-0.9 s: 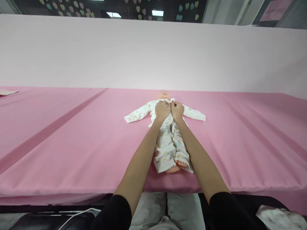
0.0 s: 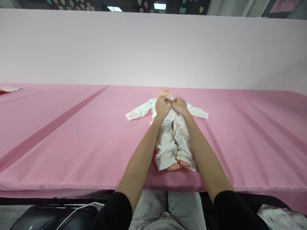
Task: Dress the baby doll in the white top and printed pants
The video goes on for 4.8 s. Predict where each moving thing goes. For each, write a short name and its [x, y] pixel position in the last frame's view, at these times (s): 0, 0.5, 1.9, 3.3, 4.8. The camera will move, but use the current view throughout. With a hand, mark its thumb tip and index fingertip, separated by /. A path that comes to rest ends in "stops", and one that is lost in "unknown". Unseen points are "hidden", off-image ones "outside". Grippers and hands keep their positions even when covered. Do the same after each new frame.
left hand: [169, 101]/[170, 101] [171, 101]/[173, 102] [169, 98]/[173, 94] unknown
right hand: [173, 102]/[171, 104] [173, 103]/[173, 104] [173, 100]/[174, 102] [174, 109]/[172, 109] [175, 107]/[175, 108]

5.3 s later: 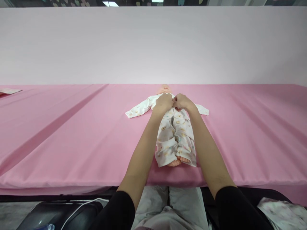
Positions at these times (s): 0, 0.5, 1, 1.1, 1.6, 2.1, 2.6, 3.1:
printed baby pants: [174, 137] [174, 137] [173, 136] [172, 137] [173, 141] [174, 144] [175, 148] [177, 150]
left hand: [171, 102]/[171, 102] [136, 94]/[134, 86] [168, 104]/[168, 98] [167, 105]/[167, 99] [168, 121]/[163, 121] [172, 132]/[165, 130] [178, 149]/[172, 138] [181, 173]/[174, 151]
right hand: [171, 108]/[173, 106] [204, 101]/[204, 96] [167, 101]/[164, 96] [167, 103]/[166, 98] [170, 117]/[175, 118] [173, 124]/[177, 125] [178, 136]/[179, 132] [179, 167]/[185, 142]

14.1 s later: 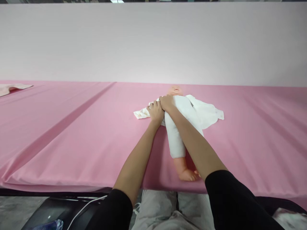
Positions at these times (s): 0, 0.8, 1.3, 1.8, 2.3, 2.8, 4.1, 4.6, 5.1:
white baby top: [186, 112] [182, 112] [184, 111] [185, 111] [185, 111] [184, 111] [191, 113] [193, 111] [193, 110]
left hand: [159, 105]/[159, 103] [156, 108]/[141, 102] [149, 112]/[147, 104] [142, 113]/[133, 104] [143, 113]/[138, 105] [140, 109]/[134, 105] [184, 111]/[176, 106] unknown
right hand: [162, 100]/[161, 100] [158, 109]/[153, 104] [158, 102]/[156, 101] [164, 102]/[159, 98] [154, 108]/[150, 104] [154, 101]/[152, 98] [192, 100]/[192, 103] [196, 105]/[192, 103] [201, 104]/[196, 105]

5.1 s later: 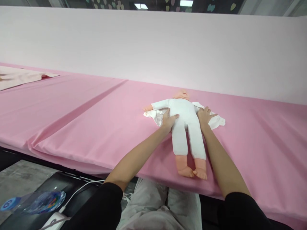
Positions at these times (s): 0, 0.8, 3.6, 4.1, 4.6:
baby doll: [184, 118] [172, 115] [151, 91] [141, 95] [139, 100]
left hand: [179, 115]/[171, 107] [166, 113]/[158, 106] unknown
right hand: [203, 111]/[199, 111] [201, 114]/[202, 113] [163, 84]/[157, 88] [154, 87]/[148, 93] [150, 96]/[151, 98]

